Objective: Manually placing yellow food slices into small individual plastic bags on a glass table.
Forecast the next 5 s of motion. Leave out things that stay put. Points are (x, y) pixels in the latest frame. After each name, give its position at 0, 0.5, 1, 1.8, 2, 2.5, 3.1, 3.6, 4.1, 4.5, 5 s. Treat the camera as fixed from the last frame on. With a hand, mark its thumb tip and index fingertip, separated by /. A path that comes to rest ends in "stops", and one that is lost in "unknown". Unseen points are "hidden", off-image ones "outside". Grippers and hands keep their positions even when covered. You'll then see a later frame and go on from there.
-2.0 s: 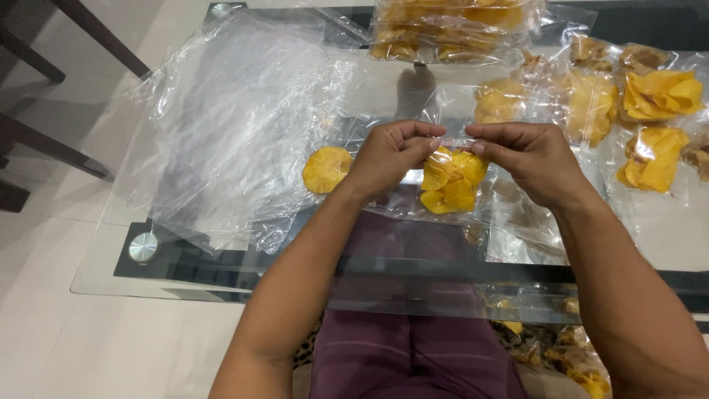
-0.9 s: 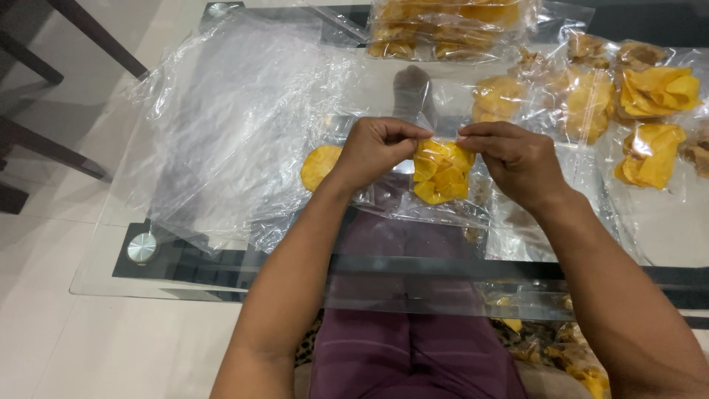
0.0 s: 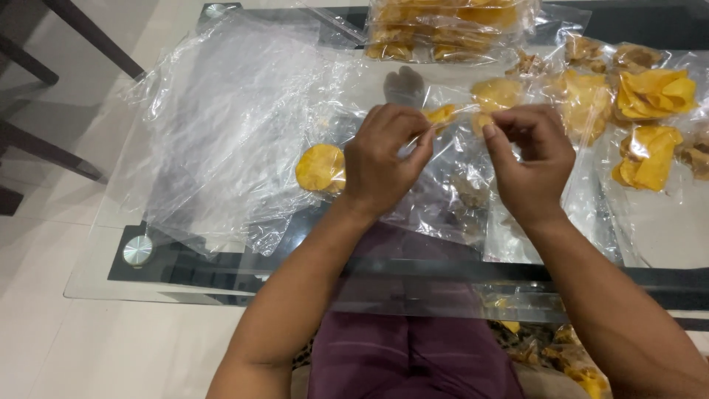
small bag of yellow slices: (445, 116) (442, 126) (500, 91) (575, 180) (537, 180) (465, 151) (362, 127) (336, 126) (392, 138) stops
small bag of round yellow slices: (321, 168) (321, 168) (321, 168) (321, 168) (321, 168) (321, 168) (321, 168) (321, 168) (360, 194) stops
large clear plastic bag: (460, 177) (460, 177) (460, 177) (469, 191) (452, 188) (434, 179) (428, 174) (430, 174) (472, 181) (473, 174) (467, 172)
left hand: (434, 128)/(428, 131) (471, 161)/(470, 155) (481, 164)/(471, 161) (493, 193)/(488, 158) (511, 210)/(511, 155) (517, 207)/(538, 173) (539, 239)/(571, 214) (450, 150)/(452, 115) (399, 123)/(374, 100) (411, 131)/(397, 107) (394, 139)/(395, 110)
right hand: (485, 124)/(490, 120) (460, 137)/(460, 163) (519, 108)/(520, 129) (619, 189)/(606, 197) (583, 185)/(570, 195) (521, 171)/(506, 175) (401, 134)/(394, 140) (388, 122)/(381, 137) (417, 131)/(416, 144) (411, 137)/(410, 139) (443, 133)/(453, 124)

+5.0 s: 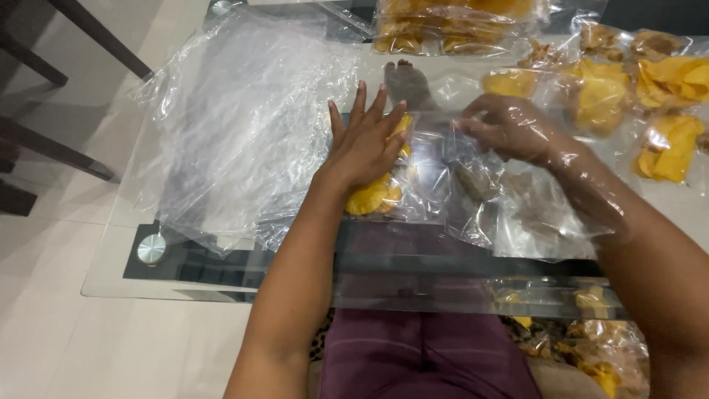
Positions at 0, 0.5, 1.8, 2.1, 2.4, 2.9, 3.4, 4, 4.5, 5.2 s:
small bag of yellow slices: (402, 133) (404, 130) (380, 128) stops
small bag of yellow slices: (672, 82) (707, 74) (667, 69) (707, 26) (467, 136) (468, 145) (470, 185) (470, 189) (471, 196) (471, 195)
small bag of round yellow slices: (372, 196) (376, 191) (365, 182) stops
large clear plastic bag: (487, 166) (504, 161) (505, 172) stops
left hand: (405, 134)/(405, 104) (395, 124)/(390, 98) (450, 140)/(449, 123) (460, 132)/(457, 110) (449, 125)/(462, 102) (473, 154)/(464, 125) (467, 144)/(463, 133) (464, 138)/(466, 131) (465, 141)/(473, 122) (463, 141)/(473, 122)
right hand: (455, 127)/(464, 117) (605, 87)/(615, 87) (686, 92)/(700, 52) (701, 64)/outside (491, 122)/(472, 109) (511, 117)/(515, 113) (483, 135)/(486, 127) (478, 139)/(479, 130) (482, 140)/(482, 128) (486, 140)/(484, 124)

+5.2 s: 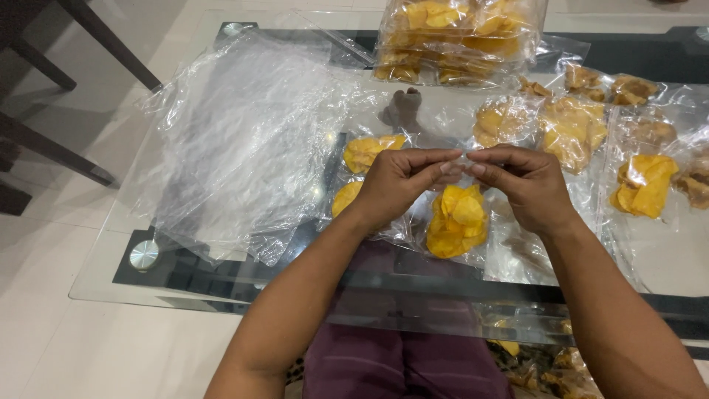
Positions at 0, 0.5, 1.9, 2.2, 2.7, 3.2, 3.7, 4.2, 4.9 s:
small bag of yellow slices: (456, 219) (462, 227) (451, 223) (451, 221) (453, 216) (449, 216) (446, 211) (449, 206) (461, 150)
left hand: (450, 168)/(461, 151) (448, 171)/(462, 155) (448, 169)/(450, 162) (447, 169)/(451, 159) (439, 169)/(452, 152) (423, 171)/(445, 159) (439, 165)/(442, 151) (444, 165)/(447, 155) (451, 152)/(453, 140)
right hand: (472, 168)/(472, 153) (482, 170)/(479, 156) (482, 171)/(471, 156) (471, 173)/(463, 159) (476, 170)/(470, 154) (472, 173)/(467, 161) (471, 169)/(467, 160) (477, 166)/(469, 154) (507, 142)/(508, 139)

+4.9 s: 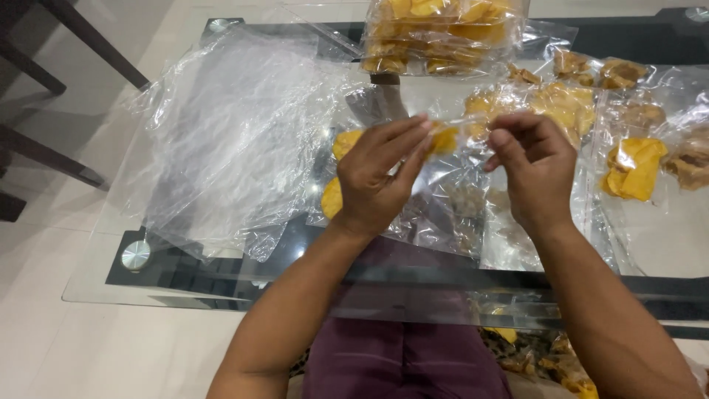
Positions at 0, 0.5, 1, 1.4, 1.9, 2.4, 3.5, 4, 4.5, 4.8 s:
small bag of yellow slices: (348, 143) (348, 143) (348, 143) (348, 143) (348, 143) (348, 143) (368, 151) (389, 156) (391, 153) (391, 149)
small bag of yellow slices: (445, 137) (447, 110) (660, 124) (634, 137) (588, 135) (565, 143) (388, 117) (395, 117) stops
small bag of round yellow slices: (333, 197) (333, 197) (333, 197) (333, 197) (333, 197) (333, 197) (338, 194) (347, 206) (357, 212) (357, 210)
large clear plastic bag: (468, 180) (468, 180) (468, 180) (481, 177) (490, 174) (484, 171) (458, 182) (474, 196) stops
left hand: (434, 140)/(435, 128) (476, 179)/(483, 165) (473, 189)/(479, 149) (508, 211)/(505, 151) (559, 168)/(543, 113) (559, 155)/(572, 104) (620, 241)/(646, 190) (389, 142)/(387, 116) (399, 153)/(392, 127) (401, 155)/(396, 125)
right hand: (492, 128)/(493, 125) (498, 125)/(493, 141) outside/(687, 129) (693, 120)/(684, 125) (635, 122)/(630, 134) (616, 135)/(605, 124) (439, 143)/(432, 112) (413, 151)/(430, 114) (407, 151)/(434, 123) (407, 152)/(437, 138)

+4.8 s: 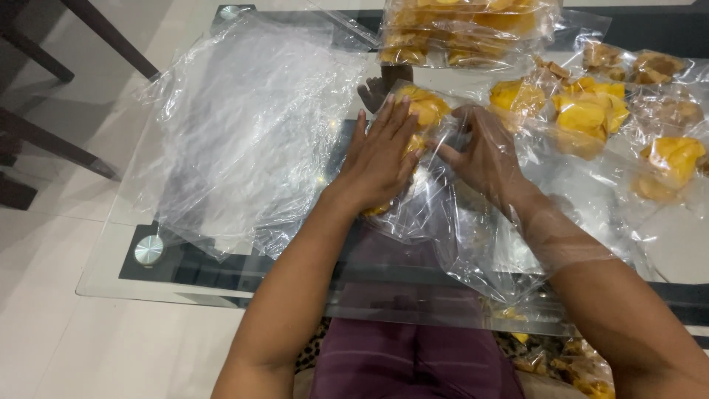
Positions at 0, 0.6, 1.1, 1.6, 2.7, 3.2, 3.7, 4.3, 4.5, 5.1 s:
small bag of yellow slices: (415, 145) (418, 147) (412, 146) (395, 139) stops
small bag of yellow slices: (421, 107) (413, 110) (396, 102) stops
small bag of yellow slices: (668, 167) (668, 167) (668, 167) (668, 167) outside (543, 163) (498, 189) (490, 202) stops
small bag of round yellow slices: (374, 207) (378, 207) hidden hidden (366, 189) stops
large clear plastic bag: (504, 194) (504, 192) (504, 160) (513, 171) stops
left hand: (422, 150)/(416, 119) (427, 150)/(423, 127) (430, 143)/(408, 114) (432, 136)/(417, 104) (446, 147)/(442, 128) (493, 116)/(492, 98) (477, 143)/(475, 131) (474, 142)/(475, 134) (469, 141)/(472, 130) (467, 145)/(477, 126)
right hand: (427, 147)/(458, 132) (438, 161)/(446, 113) (621, 80)/(613, 67) outside outside (512, 112)/(520, 111) (478, 144)/(481, 142) (488, 141)/(486, 130) (487, 144)/(487, 127) (494, 148)/(490, 134)

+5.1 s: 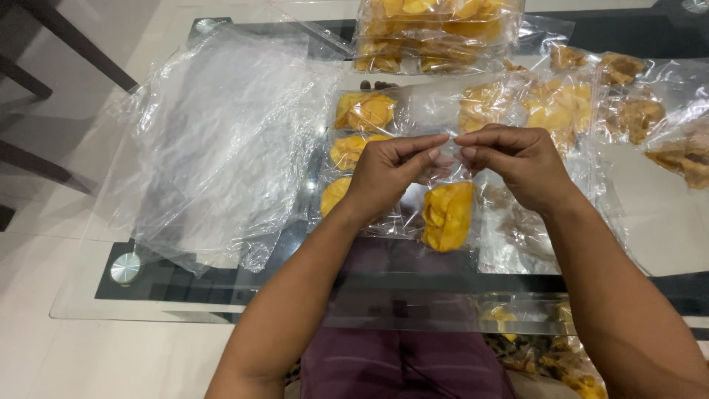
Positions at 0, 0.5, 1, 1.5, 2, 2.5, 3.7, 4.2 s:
left hand: (438, 151)/(447, 132) (422, 153)/(439, 143) (438, 154)/(435, 145) (441, 158)/(441, 142) (432, 155)/(439, 147) (438, 159)/(442, 149) (416, 156)/(436, 142) (419, 162)/(433, 151)
right hand: (466, 152)/(462, 139) (471, 153)/(465, 142) (468, 156)/(458, 147) (459, 154)/(447, 136) (461, 157)/(456, 148) (457, 159)/(454, 147) (472, 152)/(472, 142) (473, 162)/(465, 152)

